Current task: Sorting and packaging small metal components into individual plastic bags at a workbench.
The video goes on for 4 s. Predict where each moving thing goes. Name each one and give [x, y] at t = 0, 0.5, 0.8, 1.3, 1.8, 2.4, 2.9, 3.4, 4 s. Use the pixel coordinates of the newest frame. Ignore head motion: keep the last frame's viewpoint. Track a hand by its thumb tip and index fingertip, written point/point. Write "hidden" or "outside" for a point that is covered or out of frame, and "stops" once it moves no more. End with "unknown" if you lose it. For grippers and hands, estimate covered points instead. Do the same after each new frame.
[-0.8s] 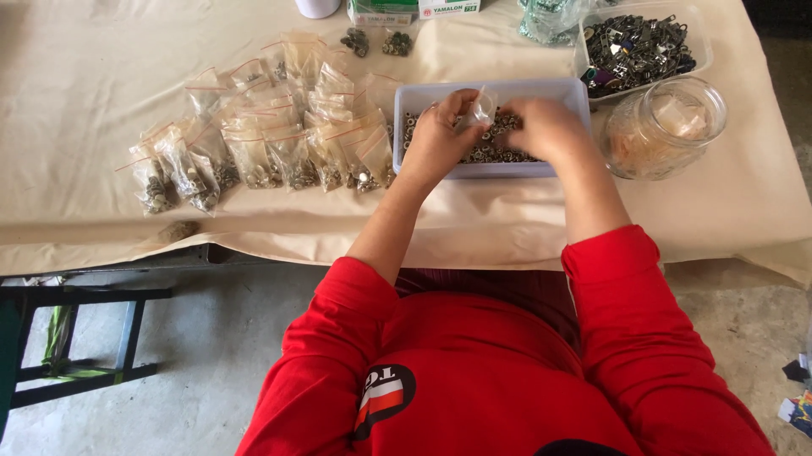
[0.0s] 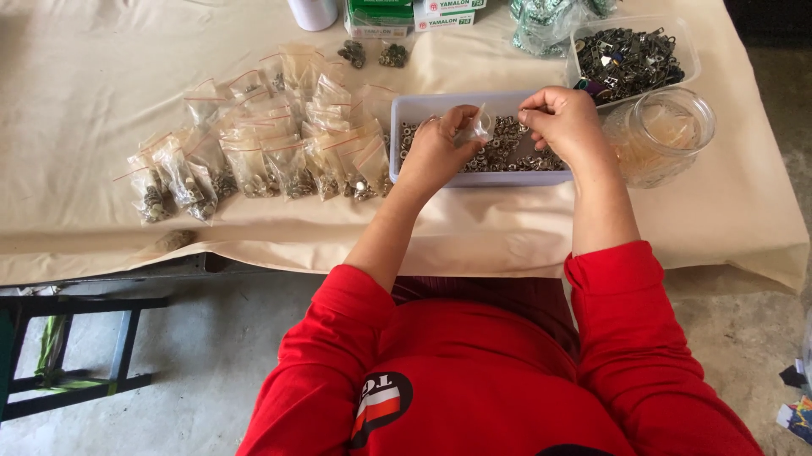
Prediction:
pinch of small metal rings: [520, 115] [509, 101] [498, 102] [497, 115] [516, 116] hidden hidden hidden hidden
right hand: [523, 116]/[523, 107] [506, 92]/[509, 91] [496, 104]/[497, 97] [499, 102]/[502, 99] [515, 105]/[522, 99] [513, 101]/[514, 98] [506, 110]/[495, 98] [499, 109]/[492, 96] [494, 162]/[489, 158]

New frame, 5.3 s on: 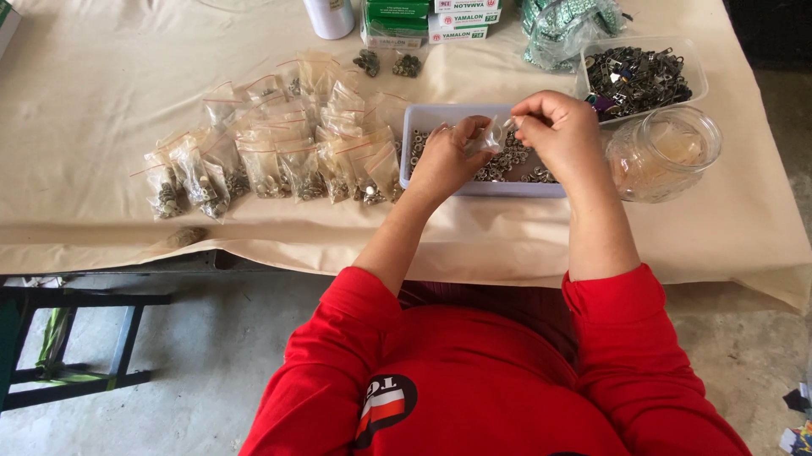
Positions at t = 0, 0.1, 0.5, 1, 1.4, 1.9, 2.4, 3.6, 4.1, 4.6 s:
right hand: [522, 119]/[513, 112] [519, 119]/[510, 113] [521, 122]/[507, 114] [516, 127]/[505, 118] [509, 126]/[502, 115] [492, 179]/[490, 155] [520, 140]/[517, 130] [505, 130]/[500, 121] [503, 118]/[499, 109] [507, 122]/[499, 113]

